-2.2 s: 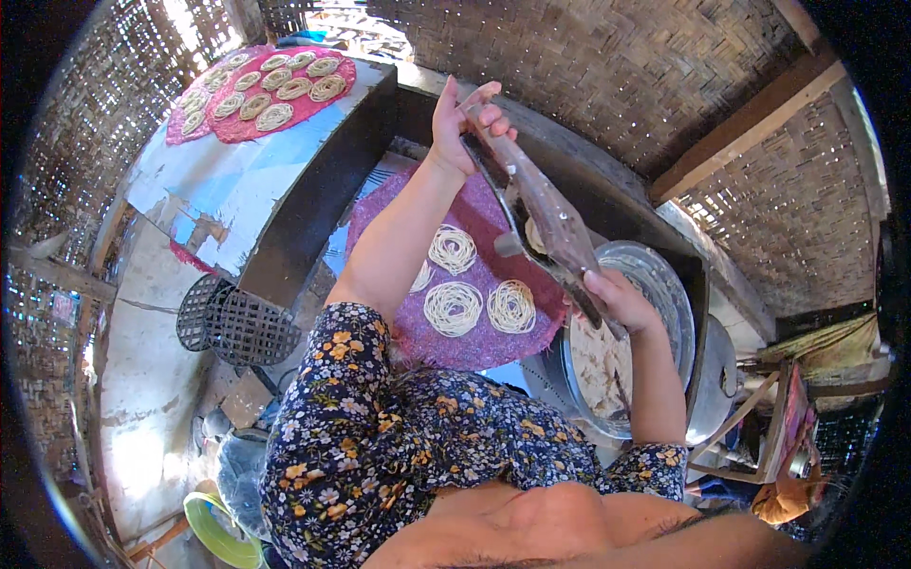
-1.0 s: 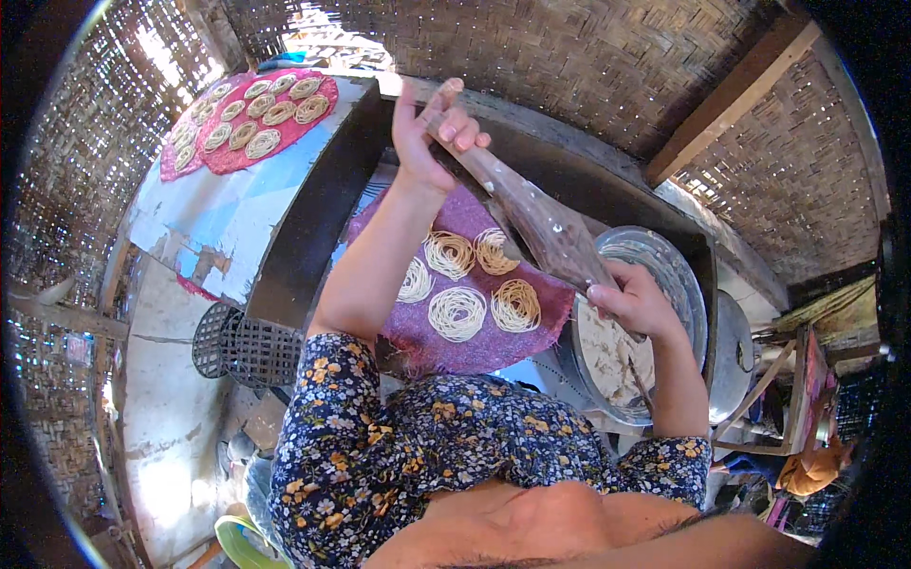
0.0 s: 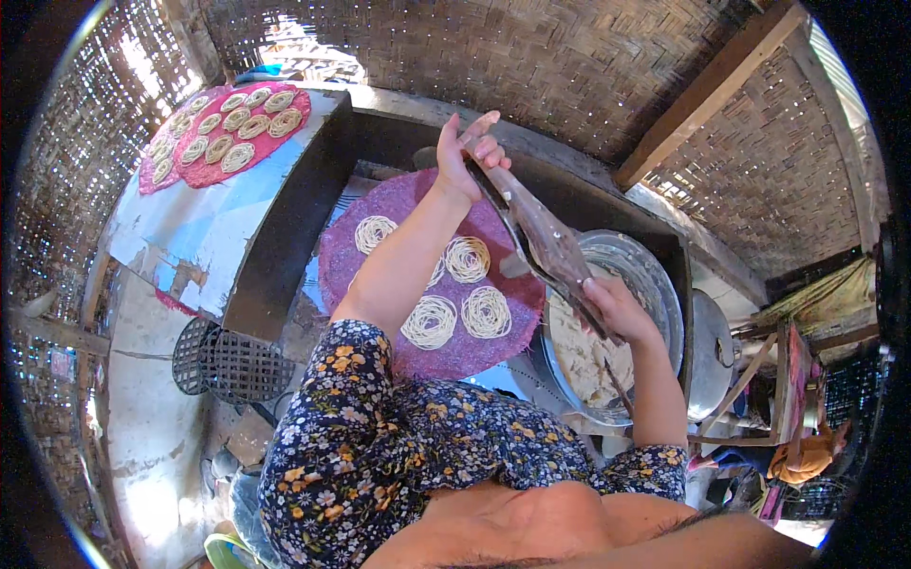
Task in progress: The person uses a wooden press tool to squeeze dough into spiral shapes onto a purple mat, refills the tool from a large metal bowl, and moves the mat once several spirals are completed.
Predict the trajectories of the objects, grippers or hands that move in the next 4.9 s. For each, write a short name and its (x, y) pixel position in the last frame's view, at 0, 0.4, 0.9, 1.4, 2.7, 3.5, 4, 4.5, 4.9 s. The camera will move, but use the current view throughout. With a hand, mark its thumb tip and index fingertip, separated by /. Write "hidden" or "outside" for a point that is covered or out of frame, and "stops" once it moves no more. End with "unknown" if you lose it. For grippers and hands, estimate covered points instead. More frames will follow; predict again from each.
wooden press handle with white plunger: (549, 239) (556, 232) (554, 234) (555, 250) (259, 309) (275, 320) (405, 288) (597, 376) (697, 424)
wooden press handle with metal barrel: (527, 253) (530, 244) (528, 245) (534, 259) (316, 356) (313, 354) (379, 333) (574, 381) (601, 332)
purple mat with dough spirals: (433, 277) (433, 277) (433, 277) (433, 277) (434, 271) (449, 261) (441, 259) stops
left hand: (451, 114)/(492, 115) (448, 93)/(490, 96) (433, 87)/(477, 99) (475, 118)/(510, 130) (257, 272)/(286, 260) (296, 323)/(325, 286) (441, 303)/(432, 284) (564, 371)/(566, 362) (582, 341)/(586, 324)
right hand: (587, 283)/(577, 301) (597, 287)/(592, 296) (591, 289)/(587, 273) (578, 306)/(582, 293) (534, 242)/(533, 253) (528, 319)/(515, 320) (510, 369)/(512, 357) (602, 414)/(618, 387) (750, 399)/(780, 383)

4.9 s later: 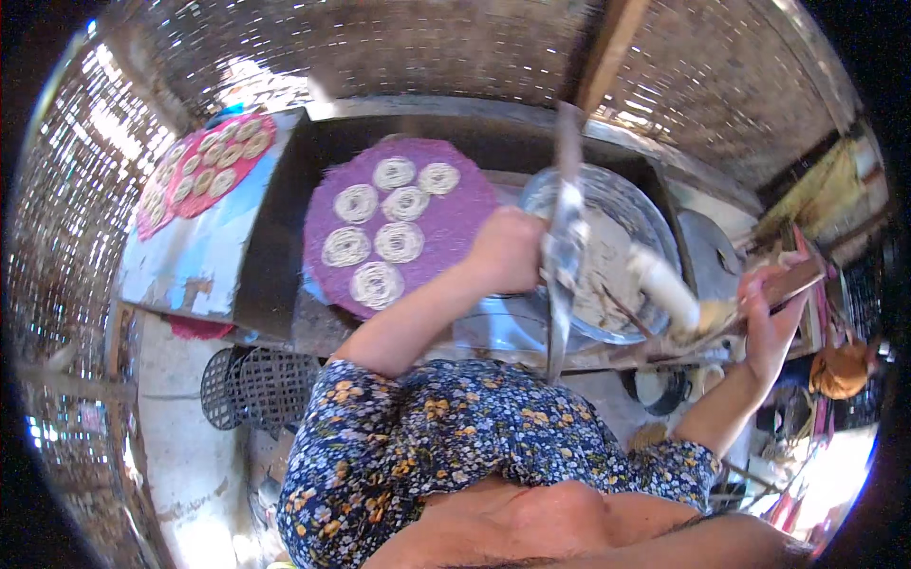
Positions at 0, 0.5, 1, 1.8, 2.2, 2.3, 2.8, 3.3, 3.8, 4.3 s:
wooden press handle with white plunger: (697, 327) (629, 203) (521, 261) (491, 285) (531, 276) (507, 288) (507, 279) (510, 275) (499, 272) (531, 264)
wooden press handle with metal barrel: (564, 253) (493, 160) (395, 235) (370, 263) (527, 229) (546, 238) (549, 221) (516, 185) (546, 211) (515, 187)
wooden-handled dough spatula: (626, 312) (626, 312) (617, 300) (582, 309) (667, 253) (662, 255) (658, 239) (617, 217) (656, 219) (659, 216)
left hand: (545, 266)/(545, 249) (548, 195)/(540, 158) (438, 287)/(423, 218) (429, 288)/(409, 235) (529, 247)/(523, 210) (544, 250)/(543, 217) (553, 231)/(540, 207) (537, 189)/(542, 184) (535, 223)/(534, 197) (530, 207)/(525, 180)
right hand: (751, 282)/(782, 256) (626, 281)/(629, 264) (625, 309)/(624, 304) (588, 314)/(580, 310) (680, 267)/(664, 259) (682, 267)/(665, 255) (624, 248)/(619, 232) (626, 231)/(637, 219) (662, 223)/(676, 224) (665, 226)/(670, 209)

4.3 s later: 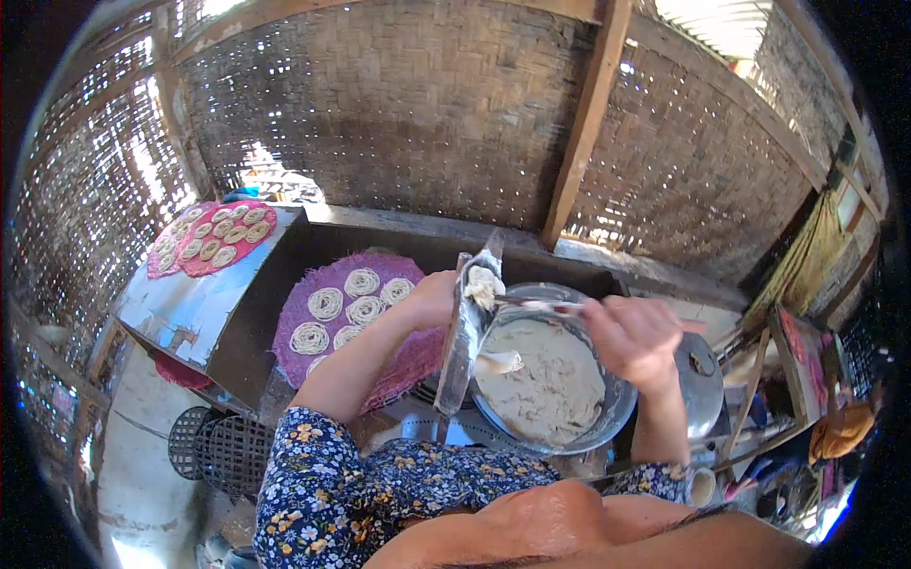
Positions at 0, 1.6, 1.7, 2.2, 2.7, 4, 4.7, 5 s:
wooden press handle with white plunger: (487, 364) (483, 339) (474, 330) (451, 366) (464, 331) (463, 302) (447, 275) (431, 291)
wooden press handle with metal barrel: (477, 296) (430, 232) (407, 224) (419, 248) (391, 241) (410, 323) (391, 320) (394, 350)
wooden-handled dough spatula: (584, 310) (612, 304) (587, 318) (553, 331) (538, 384) hidden hidden hidden
left hand: (487, 313)/(487, 290) (456, 267)/(471, 247) (424, 257)/(443, 237) (409, 271)/(435, 265) (401, 261)/(419, 246) (411, 354)/(410, 333) (361, 322)/(382, 243) (315, 273)/(335, 182)
right hand: (595, 321)/(596, 303) (606, 331)/(610, 324) (590, 335)/(594, 328) (550, 339)/(553, 322) (551, 397)/(559, 384) (446, 396)/(482, 312) (485, 387)/(449, 358) (510, 358)/(480, 366)

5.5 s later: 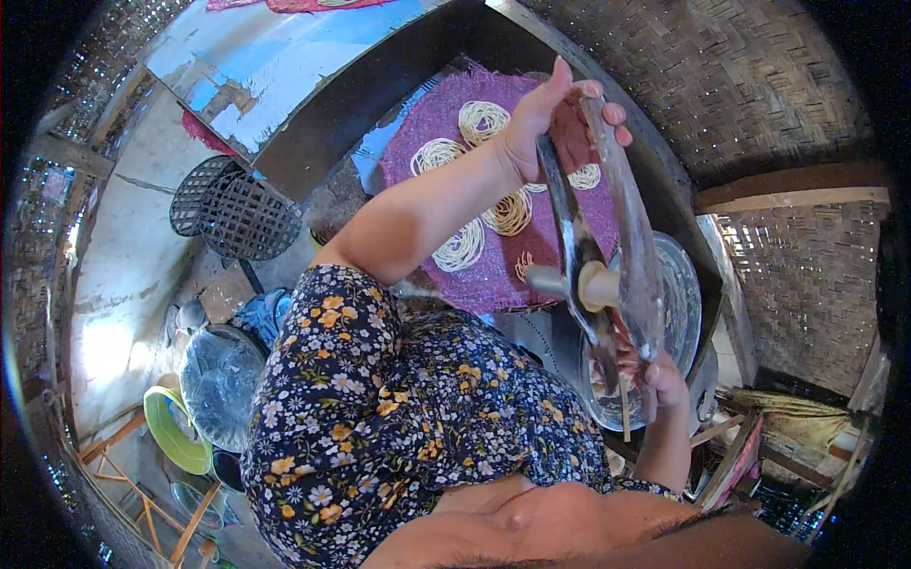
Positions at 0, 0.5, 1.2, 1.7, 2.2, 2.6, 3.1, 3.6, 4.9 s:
wooden press handle with white plunger: (639, 270) (662, 285) (647, 286) (683, 244) (663, 234) (673, 231) (670, 227) (645, 232) (471, 308)
wooden press handle with metal barrel: (581, 277) (610, 288) (603, 277) (639, 242) (627, 236) (635, 224) (634, 218) (614, 219) (492, 316)
purple mat with dough spirals: (495, 192) (495, 192) (495, 192) (495, 192) (495, 192) (495, 192) (495, 192) (495, 192) (496, 163)
left hand: (549, 54)/(588, 92) (551, 38)/(606, 86) (570, 67)/(599, 115) (604, 18)/(655, 63) (577, 27)/(604, 71) outside/(603, 51) outside/(592, 34) (593, 34)/(610, 79) (408, 156)/(412, 142)
right hand: (652, 375)/(615, 327) (659, 409)/(633, 353) (631, 389)/(620, 342) (666, 346)/(641, 306) (670, 320)/(645, 296) (665, 330)/(651, 300) (662, 326)/(656, 279) (624, 312)/(632, 278) (518, 364)/(527, 335)

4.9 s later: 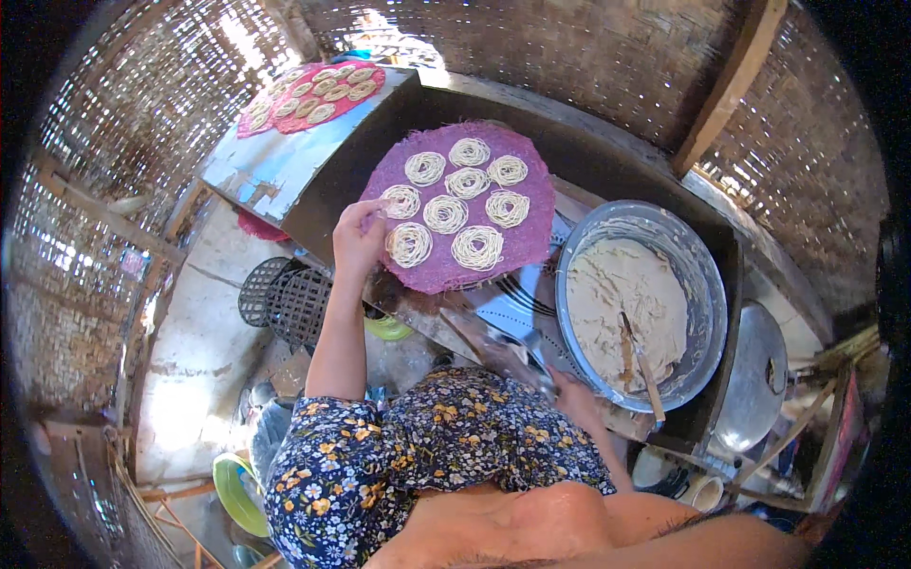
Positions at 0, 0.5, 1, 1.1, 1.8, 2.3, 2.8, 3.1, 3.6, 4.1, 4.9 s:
wooden press handle with white plunger: (491, 349) (505, 318) stops
wooden press handle with metal barrel: (512, 353) (525, 304) stops
purple mat with dough spirals: (460, 205) (455, 202) (502, 207) (477, 192) (242, 123) (266, 134) stops
empty purple-pink mesh mat: hidden hidden hidden hidden hidden (317, 227) (333, 232) (320, 238) (291, 238) (232, 188) (498, 207)
left hand: (382, 214)/(384, 203) (383, 179)/(370, 165) (435, 168)/(445, 156) (411, 153)/(423, 138) (217, 141)/(218, 131) (321, 212)/(320, 215) (307, 225)/(302, 228) (309, 254)/(296, 255) (263, 231)/(252, 228) (223, 175)/(206, 158) (423, 232)/(411, 199)
right hand: (548, 398)/(553, 367) (542, 279)/(558, 255) (610, 262)/(619, 233) (616, 239)/(624, 202) (319, 74)/(323, 62) (319, 101)/(320, 85) (361, 139)/(359, 116) (411, 177)/(400, 149) (441, 246)/(424, 206) (357, 285)/(357, 203) (553, 276)/(546, 256)

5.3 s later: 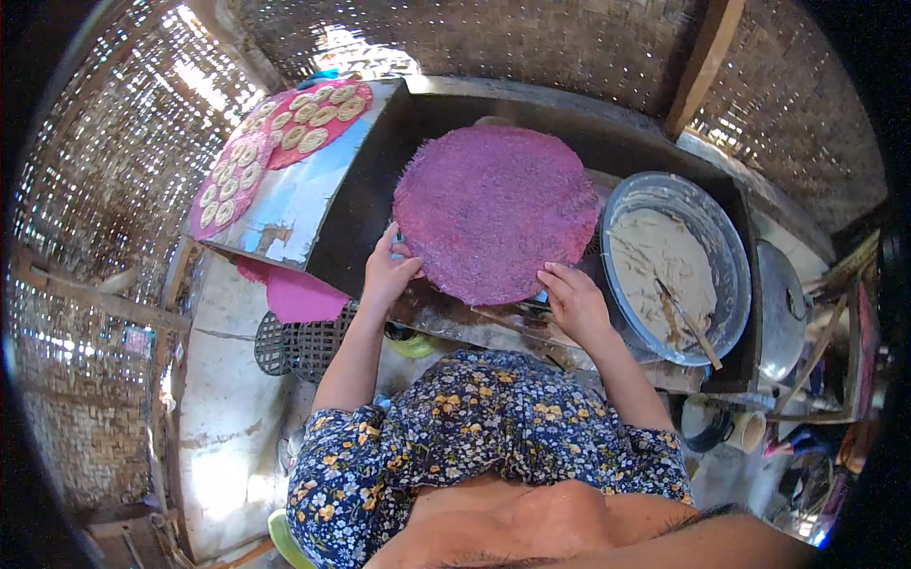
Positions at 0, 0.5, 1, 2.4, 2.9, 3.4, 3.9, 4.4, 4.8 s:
wooden press handle with white plunger: (515, 321) (515, 321) (515, 321) (545, 359) (670, 352) (462, 231) (460, 219) (419, 217) (432, 207)
wooden press handle with metal barrel: (534, 312) (534, 312) (534, 312) (559, 350) (644, 348) (339, 242) (346, 236) (319, 226) (320, 210)
empty purple-pink mesh mat: (495, 213) (452, 198) (474, 195) (495, 217) (433, 217) stops
left hand: (419, 258)/(399, 221) (329, 167)/(342, 145) (504, 76)/(495, 58) (405, 228)/(389, 191) (412, 142)/(449, 133) (413, 87)/(484, 66) (431, 104)/(456, 87) (401, 93)/(419, 63) (393, 82)/(413, 50)
right hand: (554, 289)/(547, 273) (574, 240)/(575, 232) (615, 183)/(620, 180) (583, 399)/(596, 375) (634, 463)/(631, 418) (625, 336)/(589, 328) (586, 287)/(578, 326) (589, 308)/(594, 329) (603, 304)/(611, 301)

